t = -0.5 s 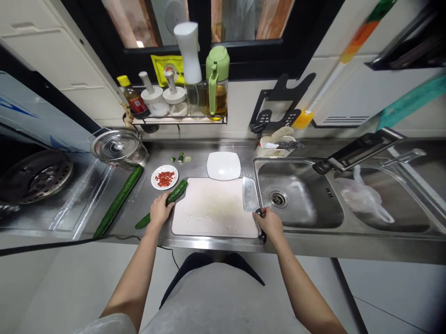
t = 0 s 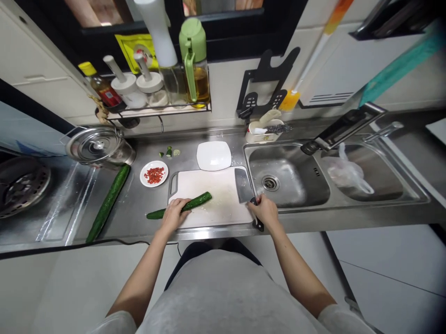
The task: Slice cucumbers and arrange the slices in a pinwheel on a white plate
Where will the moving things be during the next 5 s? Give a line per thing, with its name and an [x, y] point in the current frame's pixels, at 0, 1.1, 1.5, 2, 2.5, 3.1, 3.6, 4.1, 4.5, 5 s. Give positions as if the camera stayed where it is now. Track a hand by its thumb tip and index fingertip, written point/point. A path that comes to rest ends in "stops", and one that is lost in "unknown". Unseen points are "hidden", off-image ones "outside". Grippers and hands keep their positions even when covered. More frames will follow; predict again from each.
black-handled cleaver: [250, 200] [245, 197] [228, 202] [224, 205] [222, 206] stops
left hand: [189, 210]/[191, 200] [207, 206]/[211, 198] [207, 207]/[211, 198] stops
right hand: [250, 203]/[256, 202] [249, 202]/[248, 199] [233, 208]/[234, 208] [229, 214]/[228, 215] [231, 215]/[226, 216] [229, 214]/[224, 214] stops

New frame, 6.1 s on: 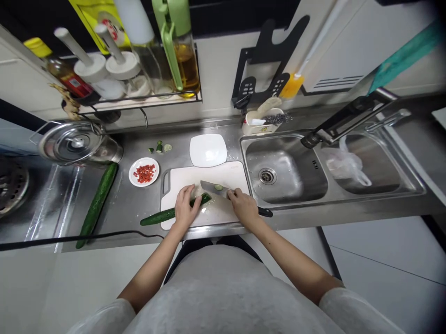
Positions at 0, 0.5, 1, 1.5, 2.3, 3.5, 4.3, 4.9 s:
black-handled cleaver: [228, 194] [232, 195] [239, 196] [234, 199] [217, 203] [216, 205] stops
thin cucumber slice: [218, 186] [215, 189] [189, 176] stops
left hand: [200, 196]/[197, 184] [212, 185]/[213, 184] [184, 176]/[186, 174] [197, 192]/[200, 188] [202, 202]/[206, 196] [203, 204]/[207, 200] stops
right hand: [233, 198]/[229, 192] [234, 197]/[229, 191] [245, 201]/[242, 199] [234, 201]/[235, 204] [226, 214]/[222, 213] [225, 216]/[220, 215] [222, 212]/[217, 213] [220, 212]/[217, 212]

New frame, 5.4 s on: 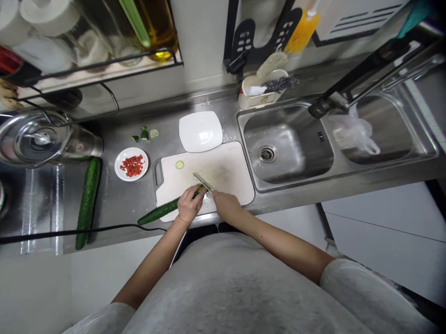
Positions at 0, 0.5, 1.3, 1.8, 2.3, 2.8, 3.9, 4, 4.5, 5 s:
black-handled cleaver: [211, 190] [212, 190] [211, 190] [222, 187] [235, 186] [232, 190] [241, 181] [237, 184] [224, 195] [221, 197]
thin cucumber slice: hidden hidden hidden [213, 181] [217, 183] [205, 171] [186, 165] stops
left hand: [202, 196]/[207, 190] [202, 196]/[207, 189] [202, 196]/[207, 189] [202, 195]/[203, 188] [211, 184]/[211, 181] [203, 172]/[200, 173] [194, 183]/[196, 180] [196, 186]/[199, 182] [199, 192]/[204, 185] [199, 194]/[205, 186]
right hand: [220, 199]/[217, 199] [220, 198]/[216, 198] [218, 197]/[213, 196] [228, 193]/[223, 188] [236, 189]/[227, 182] [238, 191]/[231, 185] [240, 183]/[240, 188] [237, 185]/[238, 191] [231, 202]/[230, 201] [231, 206]/[228, 204]

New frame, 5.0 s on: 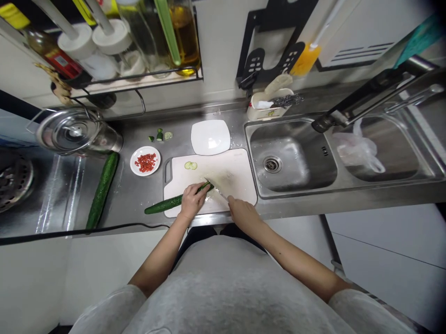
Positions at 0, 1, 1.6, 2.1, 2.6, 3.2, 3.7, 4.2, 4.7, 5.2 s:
black-handled cleaver: [225, 197] [222, 195] [222, 196] [220, 193] [218, 191] [218, 192] [217, 192] [217, 191] [218, 191] [231, 186]
left hand: [204, 193]/[210, 185] [205, 193]/[210, 186] [206, 195]/[211, 188] [206, 196]/[212, 190] [206, 197]/[212, 191] [206, 198]/[212, 192] [207, 197]/[211, 192] [206, 197]/[212, 191] [206, 197]/[212, 191] [199, 189]/[197, 181]
right hand: [234, 206]/[231, 205] [234, 208]/[228, 205] [232, 206]/[227, 205] [228, 206]/[223, 204] [225, 202]/[221, 201] [223, 200]/[220, 200] [223, 199]/[219, 200] [222, 198]/[219, 198] [223, 198]/[220, 197] [236, 189]/[231, 183]

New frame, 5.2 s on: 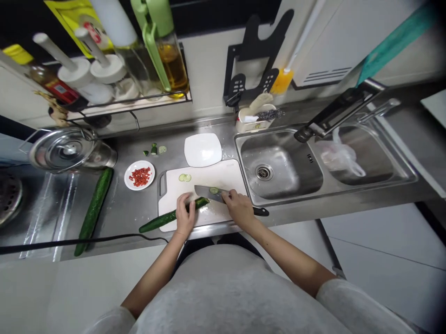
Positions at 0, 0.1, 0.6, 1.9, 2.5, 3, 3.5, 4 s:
black-handled cleaver: [224, 197] [224, 196] [227, 202] [237, 198] [228, 203] [217, 206] [214, 208] [213, 207]
thin cucumber slice: [214, 190] [214, 190] [215, 194] [190, 177] stops
left hand: [192, 202]/[190, 193] [193, 196]/[190, 187] [212, 193]/[212, 192] [185, 176]/[187, 175] [200, 205]/[202, 200] stops
right hand: [228, 199]/[223, 194] [229, 198]/[224, 192] [227, 202]/[222, 197] [241, 202]/[237, 196] [228, 203]/[228, 205] [222, 214]/[221, 213] [221, 217]/[219, 216] [221, 220]/[217, 216]

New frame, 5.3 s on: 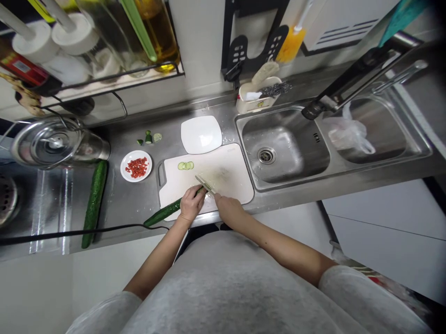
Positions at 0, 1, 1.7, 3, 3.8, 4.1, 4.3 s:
black-handled cleaver: [215, 193] [216, 193] [216, 195] [216, 193] [235, 185] stops
thin cucumber slice: hidden hidden hidden hidden [224, 176] [221, 179] [216, 182]
left hand: [204, 194]/[207, 189] [204, 196]/[208, 189] [205, 196]/[208, 190] [204, 196]/[208, 189] [201, 192]/[202, 185] [197, 183]/[196, 176] [214, 181]/[212, 176]
right hand: [222, 202]/[218, 201] [223, 203]/[218, 201] [221, 202]/[218, 201] [222, 202]/[218, 200] [242, 190]/[236, 184] [241, 188]/[233, 182] [238, 189]/[229, 183]

